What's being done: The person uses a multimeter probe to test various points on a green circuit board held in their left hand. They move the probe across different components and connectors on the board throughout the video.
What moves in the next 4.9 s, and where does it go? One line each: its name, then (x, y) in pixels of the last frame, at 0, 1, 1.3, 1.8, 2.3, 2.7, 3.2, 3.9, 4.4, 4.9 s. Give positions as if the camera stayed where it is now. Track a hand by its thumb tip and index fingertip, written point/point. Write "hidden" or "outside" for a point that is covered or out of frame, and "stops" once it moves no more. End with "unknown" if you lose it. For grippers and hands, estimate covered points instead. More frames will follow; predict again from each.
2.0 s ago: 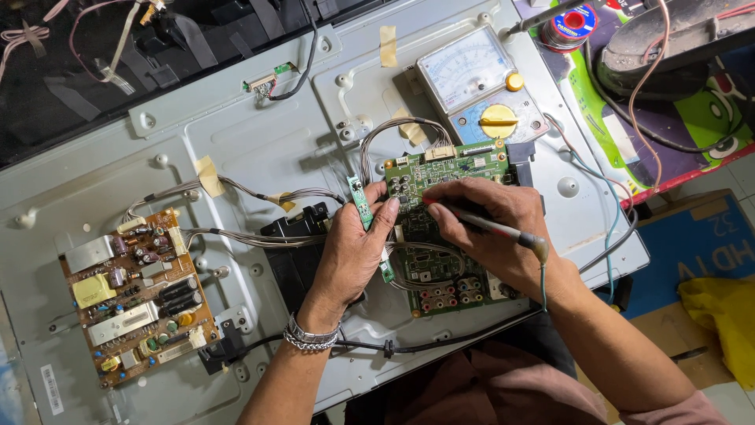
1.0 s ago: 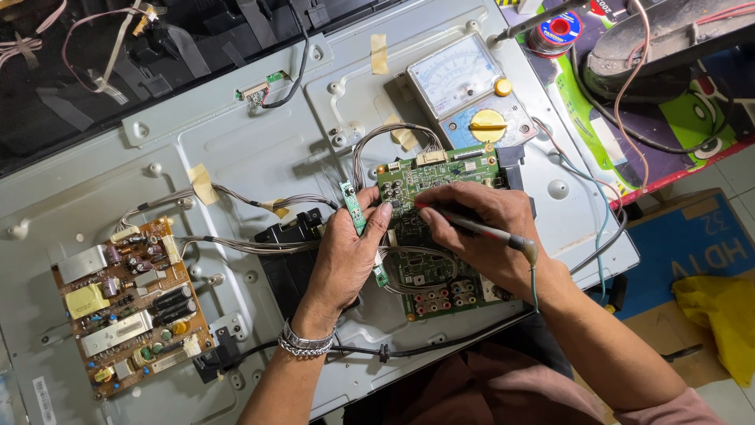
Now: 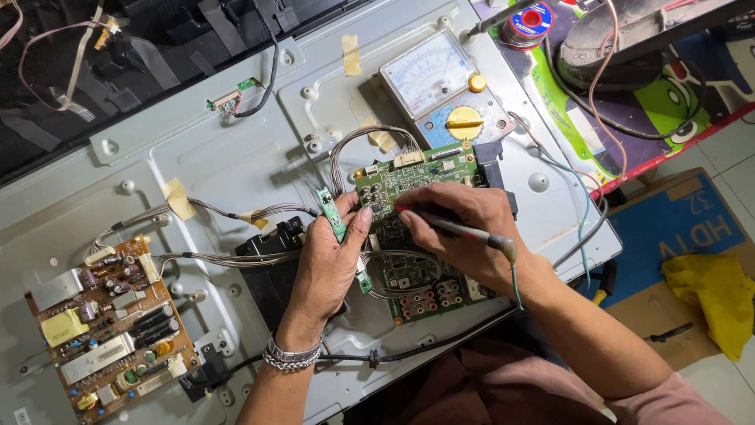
grey multimeter probe with red tip: (457, 229) (570, 292) (596, 267) (564, 283) (187, 182) (131, 254) (146, 240) (109, 291) (545, 233) (531, 289)
large green circuit board: (428, 233) (425, 229) (420, 230) (422, 237) (436, 231) (427, 223) (445, 224) (434, 234) (432, 240) (429, 237)
left hand: (359, 210)/(364, 195) (368, 205)/(372, 193) (356, 208)/(361, 198) (379, 213)/(384, 188) (365, 215)/(359, 192) (355, 217)/(353, 202) (375, 236)/(373, 219) (373, 221)/(373, 207) (375, 219)/(361, 197) (374, 218)/(366, 195)
right hand: (405, 207)/(396, 203) (518, 264)/(500, 256) (554, 237)/(545, 217) (512, 248)/(435, 217) (120, 213)/(140, 237) (147, 267)/(162, 256) (153, 259)/(186, 260) (126, 271)/(152, 263) (489, 218)/(479, 209) (495, 258)/(492, 245)

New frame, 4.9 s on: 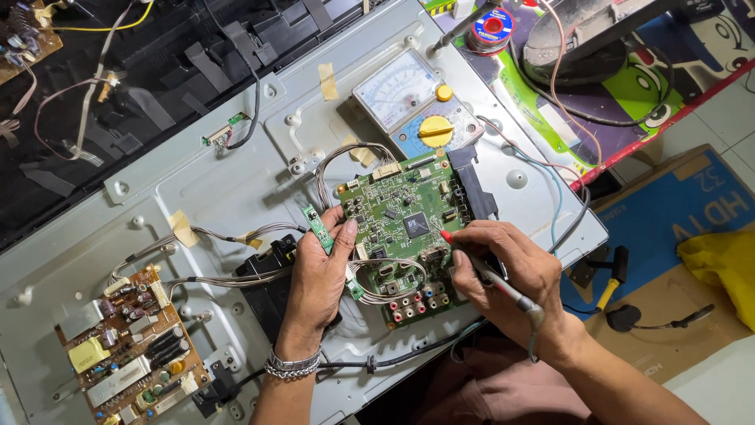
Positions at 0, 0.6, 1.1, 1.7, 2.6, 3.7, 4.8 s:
grey multimeter probe with red tip: (493, 277) (492, 274) (490, 273) (491, 271) (506, 254) (529, 237) (486, 231)
right hand: (459, 251)/(455, 239) (457, 248)/(451, 237) (456, 248)/(449, 238) (458, 251)/(456, 241) (465, 246)/(459, 235) (491, 230)/(482, 210) (448, 221)/(443, 209)

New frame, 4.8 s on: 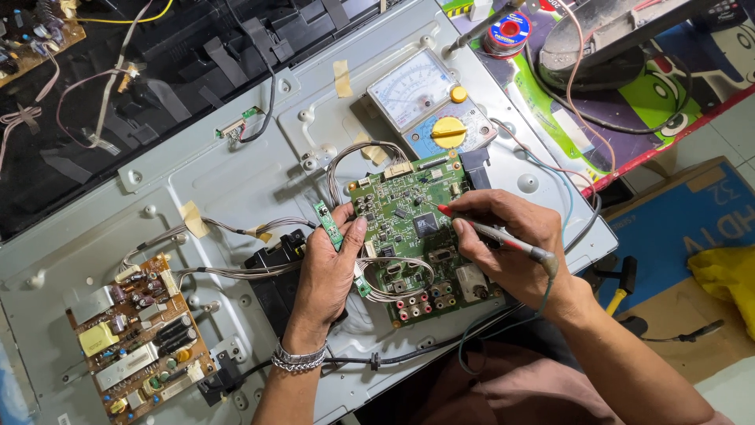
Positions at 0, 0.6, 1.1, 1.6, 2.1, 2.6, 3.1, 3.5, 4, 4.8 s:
grey multimeter probe with red tip: (495, 234) (491, 231) (492, 230) (493, 228) (497, 228) (468, 226) (467, 226) (467, 226) (468, 226) (462, 218)
right hand: (458, 222)/(453, 210) (454, 221)/(449, 209) (458, 216)/(450, 205) (459, 216)/(450, 206) (459, 209)/(448, 196) (433, 212)/(422, 202) (432, 213)/(422, 203) (431, 214)/(421, 206) (433, 213)/(423, 206) (424, 204)/(414, 194)

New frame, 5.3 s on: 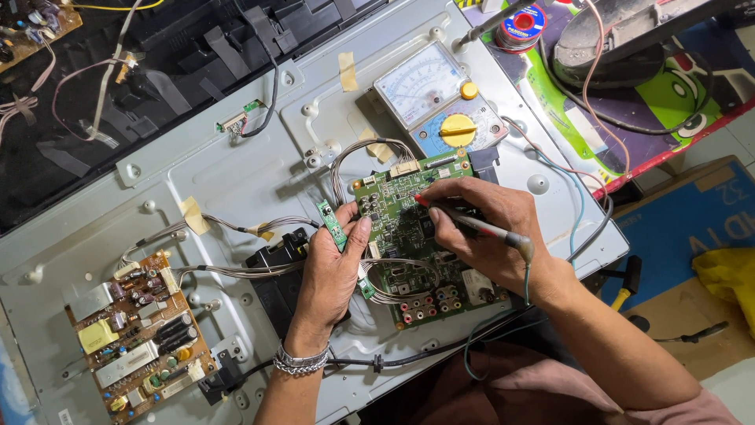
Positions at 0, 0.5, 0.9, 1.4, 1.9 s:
grey multimeter probe with red tip: (473, 222) (465, 235) (457, 243) (456, 245) (465, 235)
right hand: (437, 207)/(424, 198) (430, 219)/(419, 212) (419, 226)/(409, 216) (422, 228)/(411, 218) (429, 221)/(420, 210)

